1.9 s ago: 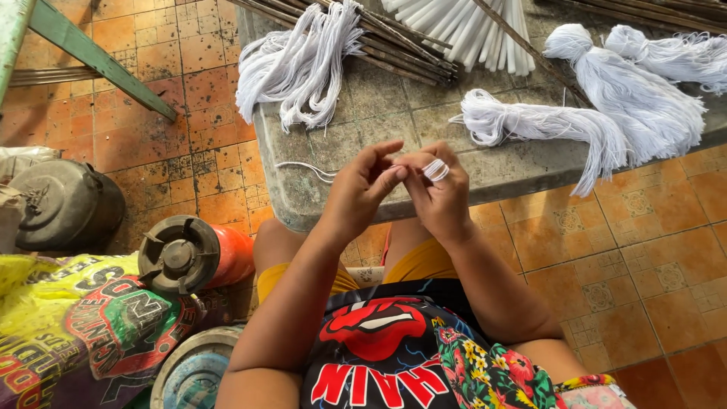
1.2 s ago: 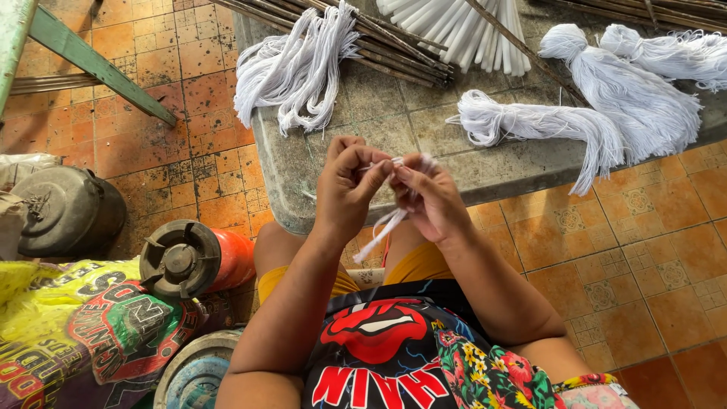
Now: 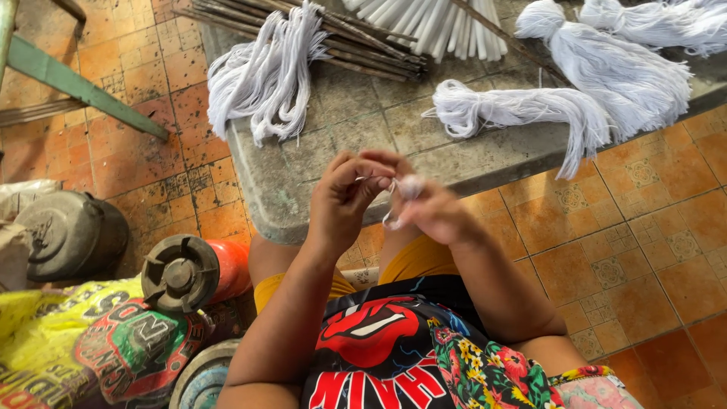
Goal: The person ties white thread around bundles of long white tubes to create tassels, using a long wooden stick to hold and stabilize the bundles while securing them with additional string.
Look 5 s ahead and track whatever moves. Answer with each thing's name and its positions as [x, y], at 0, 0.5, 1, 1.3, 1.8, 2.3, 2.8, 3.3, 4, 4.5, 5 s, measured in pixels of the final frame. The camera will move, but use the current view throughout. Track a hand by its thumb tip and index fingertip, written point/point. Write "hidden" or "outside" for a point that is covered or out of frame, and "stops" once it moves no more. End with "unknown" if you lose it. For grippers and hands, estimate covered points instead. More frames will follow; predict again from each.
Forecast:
small bunch of looped white threads: [409, 189] [552, 119] [505, 79] [430, 150] [416, 151] [378, 140] [612, 133] [393, 164] [423, 172] [428, 172] [423, 181]
knotted white thread skein: [525, 108] [525, 108] [550, 99] [545, 101] stops
single white thread strand: hidden hidden [141, 29] [322, 100] [333, 105] [340, 113] [78, 229] [380, 217] [348, 169] [357, 163] [349, 170]
left hand: [387, 176]/[389, 171] [417, 112]/[415, 110] [139, 43]/[149, 56] [327, 109]/[329, 114] [341, 122]/[343, 113] [332, 123]/[333, 116] [42, 242]/[41, 237] [373, 130]/[422, 121] [277, 184]/[276, 184] [303, 167]/[297, 176] [280, 200]/[273, 200]
right hand: [414, 204]/[412, 207] [578, 80]/[592, 56] [468, 76]/[484, 52] [357, 116]/[354, 108] [345, 135]/[341, 123] [352, 128]/[349, 126] [706, 91]/[706, 76] [369, 186]/[364, 180] [437, 116]/[431, 120] [445, 115]/[441, 118] [429, 121]/[422, 123]

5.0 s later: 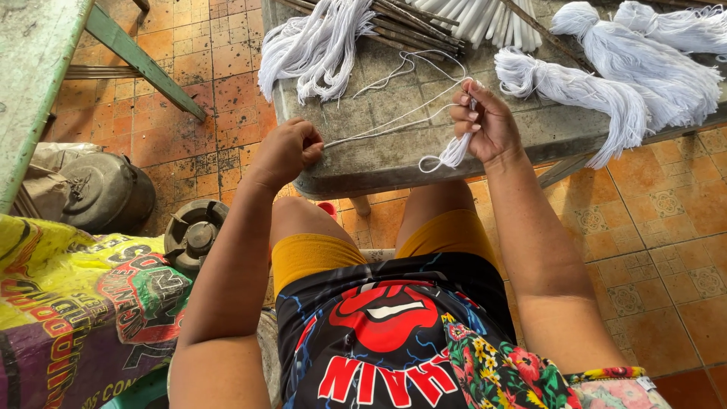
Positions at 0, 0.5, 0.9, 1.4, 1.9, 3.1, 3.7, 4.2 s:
small bunch of looped white threads: [460, 144] [492, 127] [453, 136] [426, 196] [468, 131] [495, 134] [450, 72] [391, 62]
single white thread strand: [392, 125] [411, 120] [361, 140] [347, 143] [427, 130] [454, 103] hidden hidden
single white thread strand: [403, 65] [403, 65] [403, 65] [403, 65] [403, 65] [403, 65] [403, 65] [373, 87]
left hand: [324, 146]/[317, 146] [330, 148]/[326, 142] [438, 129]/[444, 114] [435, 165]/[437, 165] [414, 131]/[420, 134] [400, 119]/[402, 118] [356, 94]/[352, 91] [366, 100]/[362, 101]
right hand: [472, 86]/[466, 87] [499, 89]/[503, 90] [418, 130]/[419, 137] [429, 142]/[418, 151] [427, 130]/[429, 129] [542, 80]/[531, 93] [418, 81]/[412, 69] [379, 81]/[382, 76]

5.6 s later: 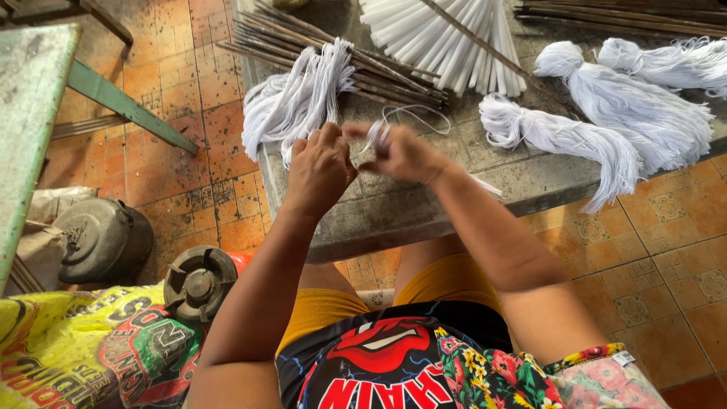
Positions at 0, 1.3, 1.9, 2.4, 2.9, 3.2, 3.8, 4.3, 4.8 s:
small bunch of looped white threads: [378, 136] [415, 154] [410, 145] [395, 148] [400, 108] [402, 110] [395, 140] [393, 129] [634, 158]
single white thread strand: [403, 110] [294, 174] [295, 173] [367, 112] [373, 120] [372, 116] [376, 116] hidden hidden
left hand: [344, 162]/[344, 159] [358, 143]/[359, 143] [369, 119]/[370, 117] [361, 113]/[362, 108] [367, 124]/[366, 121] [366, 120]/[365, 118] [370, 118]/[370, 112] [384, 128]/[389, 127] [413, 161]/[417, 162]
right hand: [375, 136]/[369, 115] [378, 114]/[375, 122] [385, 106]/[382, 116] [376, 112]/[376, 114] [369, 115]/[368, 115] [368, 124]/[370, 116] [388, 101]/[384, 116] [357, 153]/[365, 79] outside

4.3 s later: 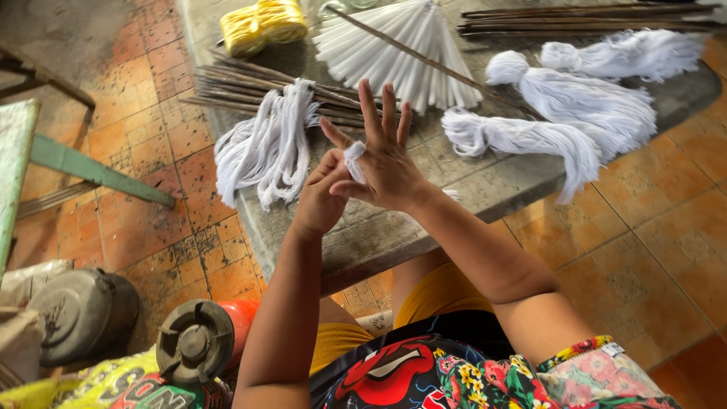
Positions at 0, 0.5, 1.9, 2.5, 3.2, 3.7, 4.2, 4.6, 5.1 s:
small bunch of looped white threads: [356, 161] [582, 148] [503, 122] [516, 114] [420, 185] [393, 188] [658, 200] [419, 226] [445, 203]
single white thread strand: hidden hidden hidden [408, 91] [347, 175] [353, 178] [147, 354] [408, 270] [421, 195]
left hand: [347, 161]/[352, 159] [382, 185]/[387, 185] [454, 119]/[452, 119] [303, 70]/[328, 79] [345, 177]/[347, 177] [327, 181]/[329, 183] [6, 393]/[7, 376] [406, 141]/[403, 127] [346, 206]/[351, 211]
right hand: [325, 190]/[320, 120] [652, 84]/[701, 57] [480, 138]/[483, 117] [494, 127]/[503, 100] [346, 191]/[348, 186] [376, 170]/[366, 171] [680, 219]/[689, 164] [398, 249]/[402, 258] [445, 147]/[438, 150]

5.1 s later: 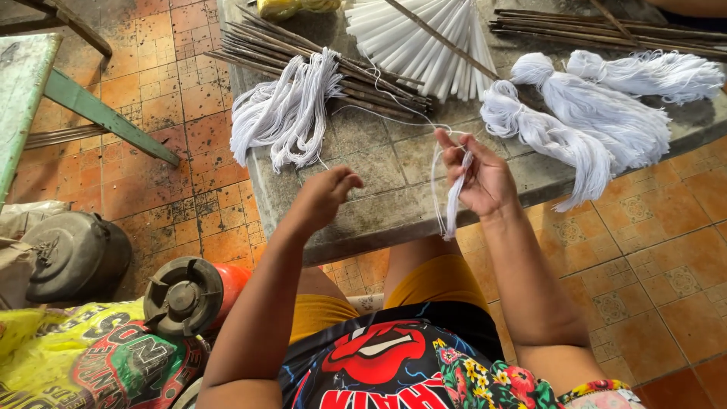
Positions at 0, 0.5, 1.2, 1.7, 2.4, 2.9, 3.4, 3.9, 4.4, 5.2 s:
small bunch of looped white threads: [457, 193] [430, 208] [449, 194] [451, 193] [438, 203] [464, 204] [427, 192] [390, 243] [414, 204] [407, 213]
single white thread strand: [435, 182] [402, 170] [387, 171] [392, 161] [353, 184] [375, 175] [307, 205] [308, 206] [379, 192] [394, 196]
left hand: [361, 180]/[364, 186] [387, 178]/[392, 191] [336, 166]/[334, 164] [359, 160]/[352, 161] [295, 196]/[292, 200] [291, 201]/[284, 200] [383, 200]/[381, 192] [387, 216]/[390, 214] [369, 190]/[372, 195] [379, 201]/[379, 195]
right hand: [467, 139]/[459, 140] [426, 150]/[420, 168] [470, 135]/[463, 135] [475, 138]/[464, 138] [413, 163]/[415, 165] [452, 149]/[457, 151] [387, 194]/[385, 191] [382, 202]/[392, 212] [384, 199]/[386, 198] [418, 181]/[415, 193]

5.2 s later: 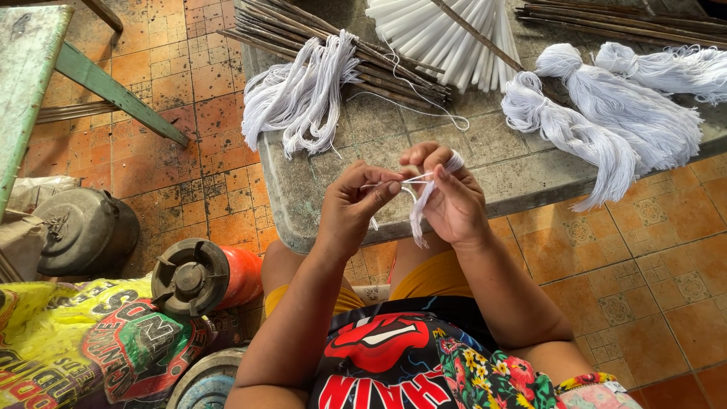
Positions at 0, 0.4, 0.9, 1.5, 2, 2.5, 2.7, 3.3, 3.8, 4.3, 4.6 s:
small bunch of looped white threads: [424, 199] [444, 195] [468, 215] [576, 171] [452, 178] [453, 190] [470, 181] [470, 183] [466, 190] [466, 187] [484, 192]
single white thread strand: [411, 181] [413, 206] [438, 225] hidden hidden hidden hidden hidden hidden hidden hidden
single white thread strand: [426, 109] [426, 109] [426, 109] [426, 109] [396, 159] [421, 162] [400, 147] [418, 154] [386, 170] [386, 172] [387, 155]
left hand: [395, 185]/[395, 179] [415, 181]/[417, 176] [463, 179]/[466, 177] [354, 101]/[347, 95] [313, 124]/[311, 129] [396, 181]/[402, 177] [325, 164]/[329, 166] [359, 164]/[353, 166] [313, 159]/[315, 162] [312, 169]/[310, 172] [294, 175]/[291, 181]
right hand: [437, 166]/[433, 178] [418, 232]/[425, 224] [478, 208]/[484, 216] [581, 148]/[603, 121] [419, 193]/[417, 182] [454, 137]/[448, 142] [485, 118]/[476, 120] [491, 118]/[479, 116] [457, 128]/[449, 129] [479, 126]/[470, 128] [464, 134]/[467, 136]

